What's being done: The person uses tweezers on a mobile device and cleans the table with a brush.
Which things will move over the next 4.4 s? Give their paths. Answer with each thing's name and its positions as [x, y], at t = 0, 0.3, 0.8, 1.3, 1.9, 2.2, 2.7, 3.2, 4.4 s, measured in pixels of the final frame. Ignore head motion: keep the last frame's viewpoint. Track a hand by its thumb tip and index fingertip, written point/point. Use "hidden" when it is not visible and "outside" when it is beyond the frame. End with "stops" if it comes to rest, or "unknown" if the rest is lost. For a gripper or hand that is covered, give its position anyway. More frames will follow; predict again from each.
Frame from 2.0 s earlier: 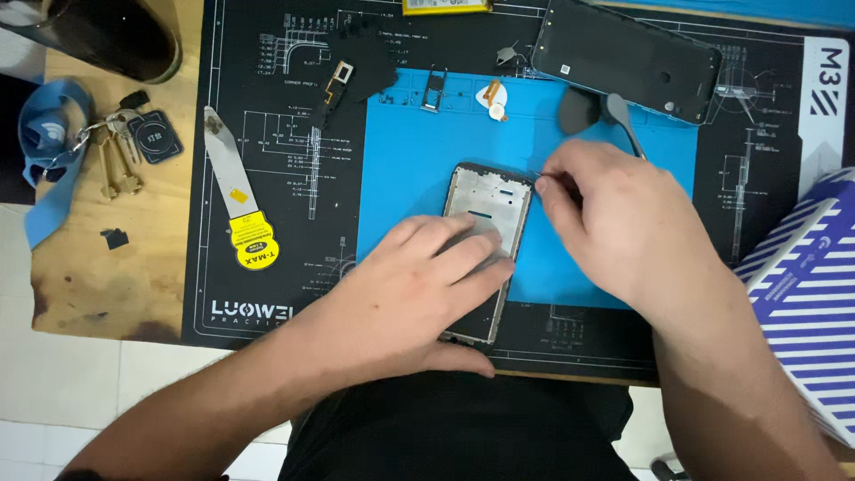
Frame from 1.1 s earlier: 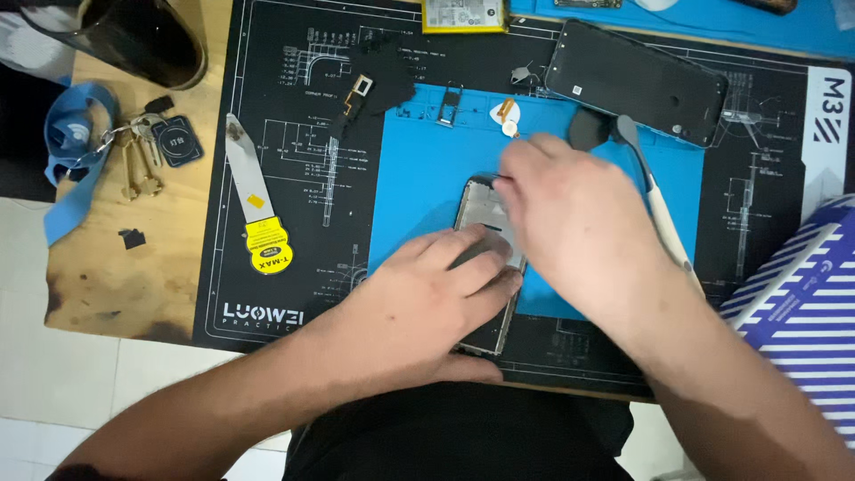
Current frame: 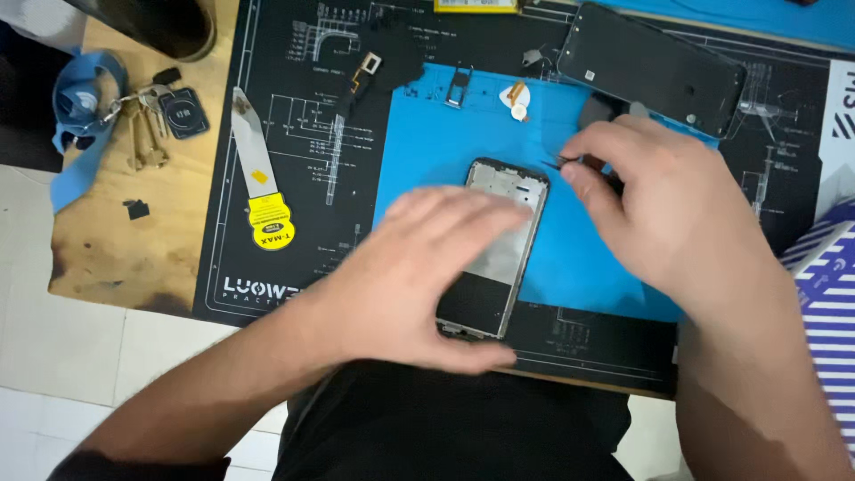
phone frame with silver inner plate: [492, 251] [492, 251] [492, 251] [492, 251] [492, 251] [492, 251] [492, 251] [478, 212] [472, 215]
black tweezers: [596, 168] [590, 176] [591, 176] [575, 173] [574, 171] [574, 170] [602, 179] [604, 169] [613, 179]
left hand: [510, 360]/[528, 218] [501, 358]/[515, 249] [497, 364]/[523, 226] [500, 359]/[522, 224] [500, 359]/[523, 225] [500, 359]/[523, 227] [497, 296]/[486, 185] [450, 308]/[496, 229] [471, 262]/[459, 189]
right hand: [571, 170]/[567, 155] [563, 176]/[559, 176] [567, 173]/[567, 177] [552, 171]/[555, 176] [525, 159]/[530, 172] [545, 166]/[547, 179] [565, 174]/[580, 167] [563, 170]/[569, 161] [585, 171]/[579, 170]

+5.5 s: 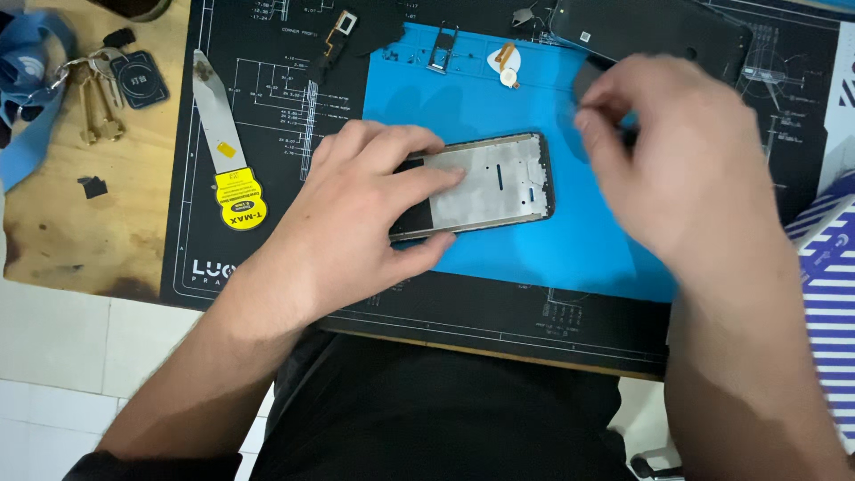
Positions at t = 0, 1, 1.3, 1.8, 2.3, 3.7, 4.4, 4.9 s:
phone frame with silver inner plate: [461, 186] [452, 187] [448, 180] [459, 209] [461, 208] [483, 212] [479, 213] [459, 202]
black tweezers: [623, 127] [620, 129] [611, 140] [596, 155] [582, 149] [540, 125] [552, 130] [572, 135]
left hand: [452, 239]/[460, 178] [440, 244]/[421, 147] [455, 261]/[430, 151] [453, 282]/[460, 210] [434, 304]/[478, 240] [473, 327]/[491, 253] [471, 324]/[490, 252] [436, 313]/[480, 263]
right hand: [586, 113]/[587, 105] [575, 136]/[586, 108] [575, 140]/[579, 106] [557, 153]/[557, 130] [553, 147]/[557, 150] [509, 121]/[513, 123] [516, 126]/[520, 122] [535, 132]/[540, 135]

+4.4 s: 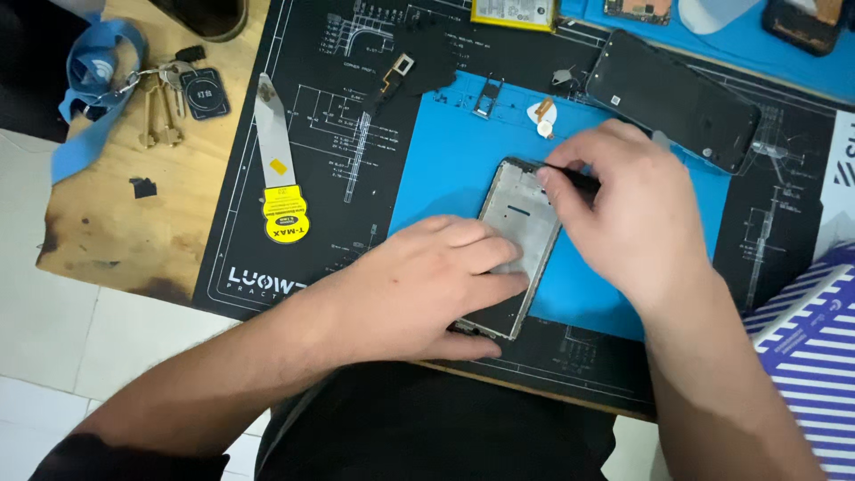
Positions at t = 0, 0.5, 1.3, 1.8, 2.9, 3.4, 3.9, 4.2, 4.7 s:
phone frame with silver inner plate: [509, 249] [495, 237] [512, 236] [506, 236] [507, 218] [500, 220] stops
black tweezers: [580, 179] [597, 185] [626, 194] [618, 202] [632, 208] [689, 186] [601, 215] [615, 206] [656, 191]
left hand: [490, 353]/[516, 286] [461, 339]/[509, 295] [479, 270]/[496, 178] [470, 295]/[479, 203] [478, 273]/[491, 209] [336, 194]/[237, 33] [469, 252]/[456, 153] [457, 265]/[448, 167] [449, 255]/[434, 152]
right hand: [546, 172]/[550, 169] [564, 179]/[568, 182] [591, 186]/[588, 177] [584, 200]/[579, 179] [595, 205]/[592, 190] [646, 155]/[647, 153] [565, 220]/[560, 202] [586, 219]/[582, 187] [622, 187]/[619, 173]

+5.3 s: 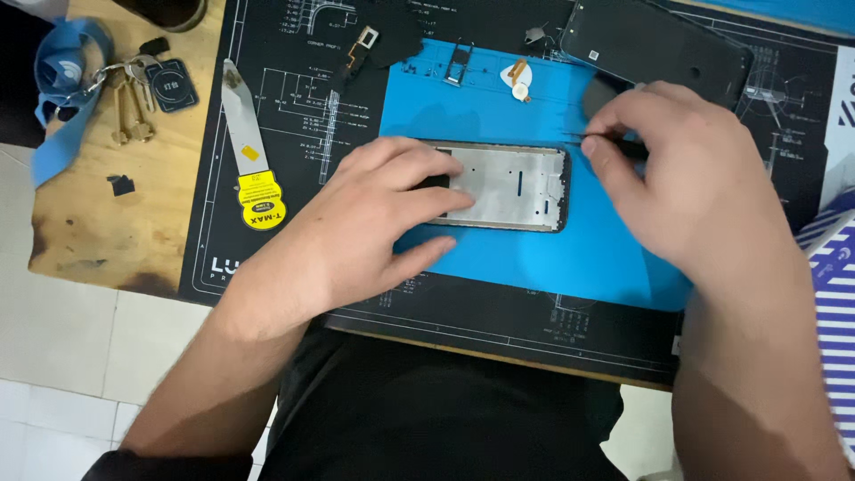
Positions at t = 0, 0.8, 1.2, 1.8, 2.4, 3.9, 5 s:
black tweezers: [628, 147] [623, 150] [625, 150] [619, 152] [612, 150] [591, 138] [535, 142]
left hand: [452, 245]/[470, 204] [449, 229]/[469, 204] [448, 229]/[469, 202] [449, 228]/[469, 204] [451, 230]/[469, 203] [449, 225]/[465, 212] [432, 252]/[462, 211]
right hand: [595, 143]/[593, 140] [592, 146]/[593, 150] [591, 145]/[591, 148] [590, 146]/[589, 152] [588, 145]/[589, 149] [524, 133]/[529, 145] [478, 134]/[485, 146]

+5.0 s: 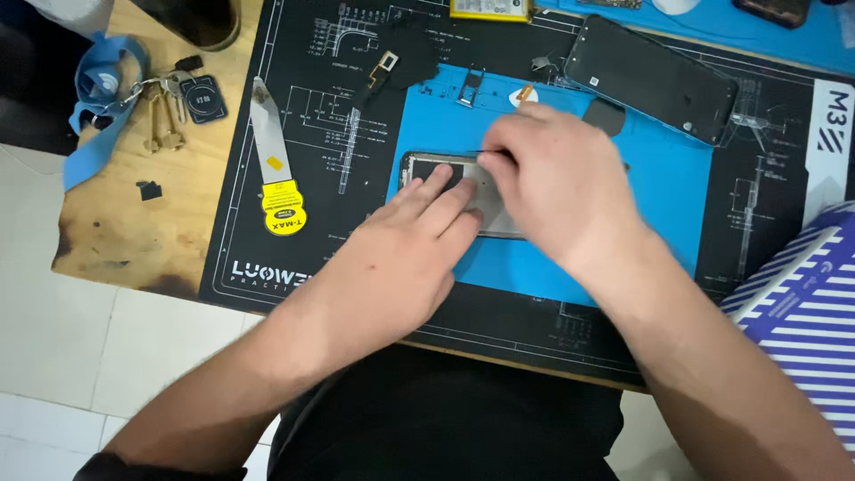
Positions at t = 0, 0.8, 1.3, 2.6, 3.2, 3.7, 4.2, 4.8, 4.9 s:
black tweezers: [541, 159] [491, 155] hidden [618, 171] stops
left hand: [444, 260]/[473, 222] [445, 273]/[485, 211] [448, 269]/[480, 211] [477, 247]/[464, 163] [470, 238]/[464, 153] stops
right hand: [488, 151]/[493, 162] [471, 149]/[476, 162] [450, 149]/[462, 163] [588, 172]/[577, 158] [591, 164]/[580, 158] stops

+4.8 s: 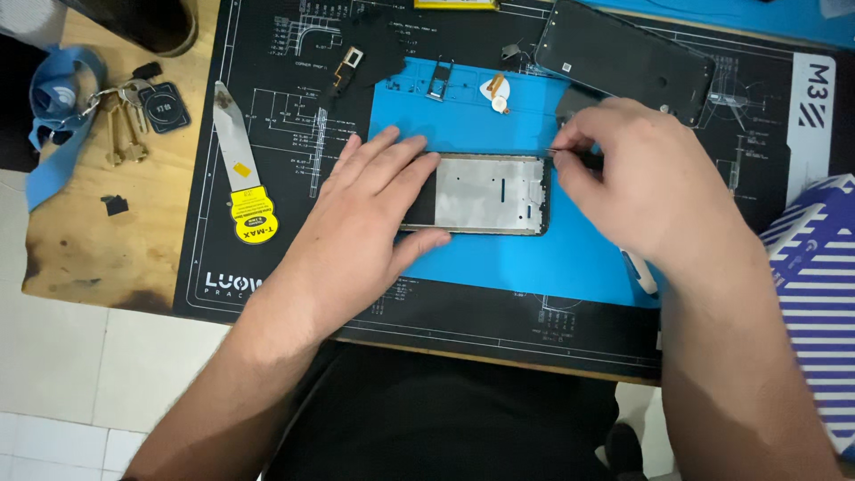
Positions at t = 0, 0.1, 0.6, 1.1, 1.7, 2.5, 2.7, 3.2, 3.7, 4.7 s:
black tweezers: [589, 158] [589, 158] [569, 154] [573, 155] [556, 152] [534, 152] [509, 154] [440, 146] [441, 144] [424, 145]
left hand: [450, 236]/[436, 156] [449, 237]/[437, 156] [448, 236]/[441, 160] [448, 237]/[455, 185] [446, 248]/[456, 185] [477, 283]/[454, 187] [476, 285]/[457, 182] [475, 289]/[454, 197] [475, 287]/[453, 190] [473, 286]/[451, 202]
right hand: [564, 155]/[557, 155] [564, 155]/[556, 155] [542, 154]/[536, 155] [514, 151]/[511, 156] [496, 146]/[494, 158] [474, 149]/[473, 156] [449, 150]/[451, 159] [421, 143]/[425, 161] [416, 143]/[422, 153] [392, 145]/[403, 159]

